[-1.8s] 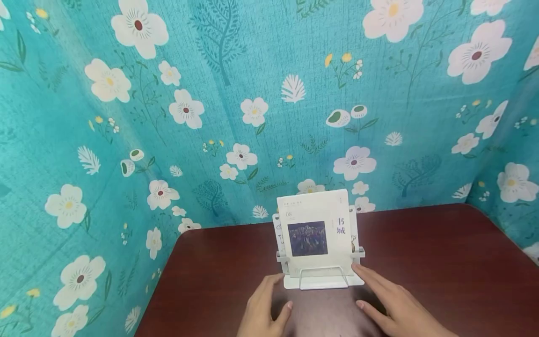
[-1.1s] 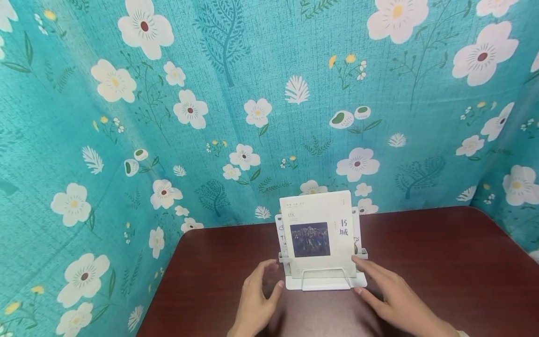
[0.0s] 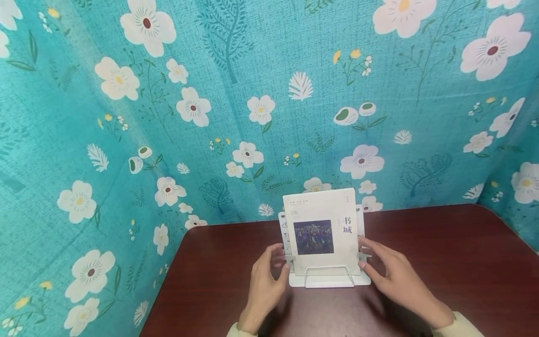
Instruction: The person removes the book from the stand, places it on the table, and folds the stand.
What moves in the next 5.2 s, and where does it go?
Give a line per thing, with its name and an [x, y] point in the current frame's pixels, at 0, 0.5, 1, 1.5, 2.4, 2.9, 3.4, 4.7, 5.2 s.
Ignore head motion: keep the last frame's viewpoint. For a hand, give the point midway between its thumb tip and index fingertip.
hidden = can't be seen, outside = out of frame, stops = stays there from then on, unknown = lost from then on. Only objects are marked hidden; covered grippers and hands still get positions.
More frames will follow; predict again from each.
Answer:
white book with dark cover picture: [323, 232] [323, 232] [323, 232] [323, 232] [323, 232] [323, 232] [323, 231] [321, 224] [321, 220]
left hand: [290, 255] [291, 249] [295, 245] [296, 243] [296, 242] [294, 241] [294, 241] [293, 233] [292, 229]
right hand: [362, 252] [364, 242] [363, 236] [363, 232] [362, 232] [362, 231] [362, 231] [362, 222] [361, 218]

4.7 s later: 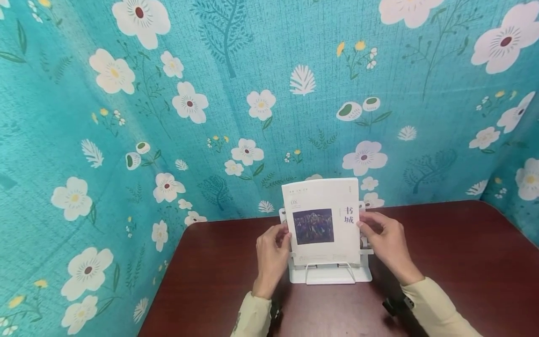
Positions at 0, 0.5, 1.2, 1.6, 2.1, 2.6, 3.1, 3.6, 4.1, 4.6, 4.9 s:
white book with dark cover picture: [323, 223] [322, 219] [320, 212] [321, 210] [322, 209] [335, 213] [359, 221] [387, 230] [411, 239] [433, 250] [441, 256]
left hand: [294, 231] [293, 227] [291, 222] [291, 220] [291, 219] [301, 223] [323, 234] [347, 239] [369, 247] [391, 254] [399, 258]
right hand: [364, 221] [364, 216] [362, 209] [363, 208] [364, 206] [379, 210] [406, 216] [438, 222] [463, 230] [487, 240] [493, 244]

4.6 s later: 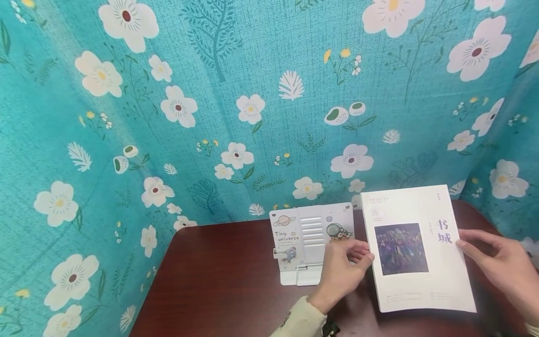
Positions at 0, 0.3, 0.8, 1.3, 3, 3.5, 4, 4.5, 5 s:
white book with dark cover picture: [417, 248] [424, 254] [427, 259] [432, 263] [432, 275] stops
left hand: [377, 253] [385, 257] [389, 264] [392, 268] [400, 292] [401, 294] [403, 283] [382, 269] [345, 252]
right hand: [465, 237] [471, 240] [471, 246] [473, 252] unknown

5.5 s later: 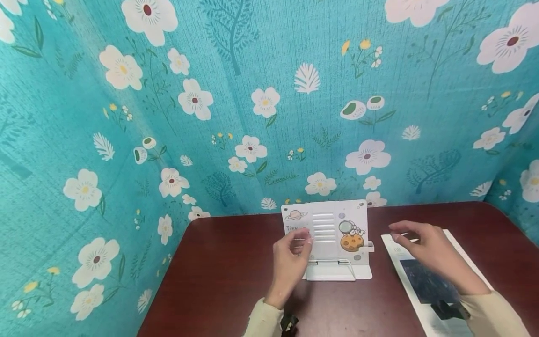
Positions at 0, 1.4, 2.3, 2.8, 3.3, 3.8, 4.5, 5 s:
white folding book stand with cartoon print: [327, 241] [327, 241] [329, 240] [329, 240] [329, 241] [331, 242] [334, 246] [335, 250]
left hand: [316, 237] [291, 234] [294, 238] [295, 239] [295, 241] [298, 248] [306, 261] [314, 273]
right hand: [396, 235] [371, 230] [373, 227] [374, 225] [373, 224] [371, 223] [365, 223] [358, 227]

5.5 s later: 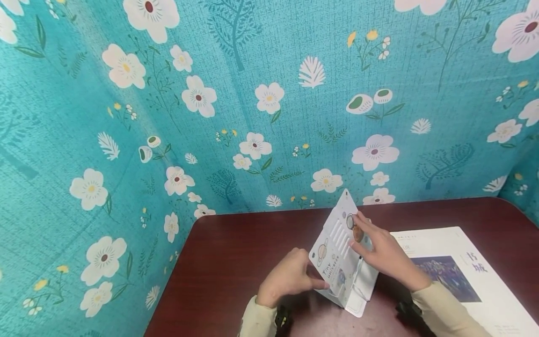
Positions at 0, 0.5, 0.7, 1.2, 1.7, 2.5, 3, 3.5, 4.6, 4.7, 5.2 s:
left hand: [333, 280] [344, 281] [348, 280] [358, 272] [366, 282] [343, 251] [340, 257] [346, 253] [342, 259] [342, 258] [341, 234]
right hand: [356, 230] [348, 236] [344, 239] [344, 244] [354, 257] [354, 267] [355, 267] [359, 265] [371, 264] [371, 264] [365, 265]

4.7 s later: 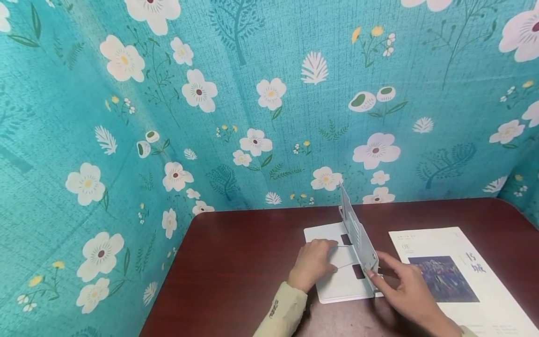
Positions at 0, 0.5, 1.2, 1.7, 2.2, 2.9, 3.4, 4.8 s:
white folding book stand with cartoon print: [352, 249] [349, 249] [342, 250] [337, 249] [335, 251] [338, 254] [338, 257] [339, 258]
left hand: [342, 257] [341, 233] [325, 218] [316, 221] [308, 227] [303, 236] [301, 243] [302, 249]
right hand: [371, 263] [365, 265] [353, 270] [344, 275] [338, 279] [342, 284] [345, 289] [348, 294]

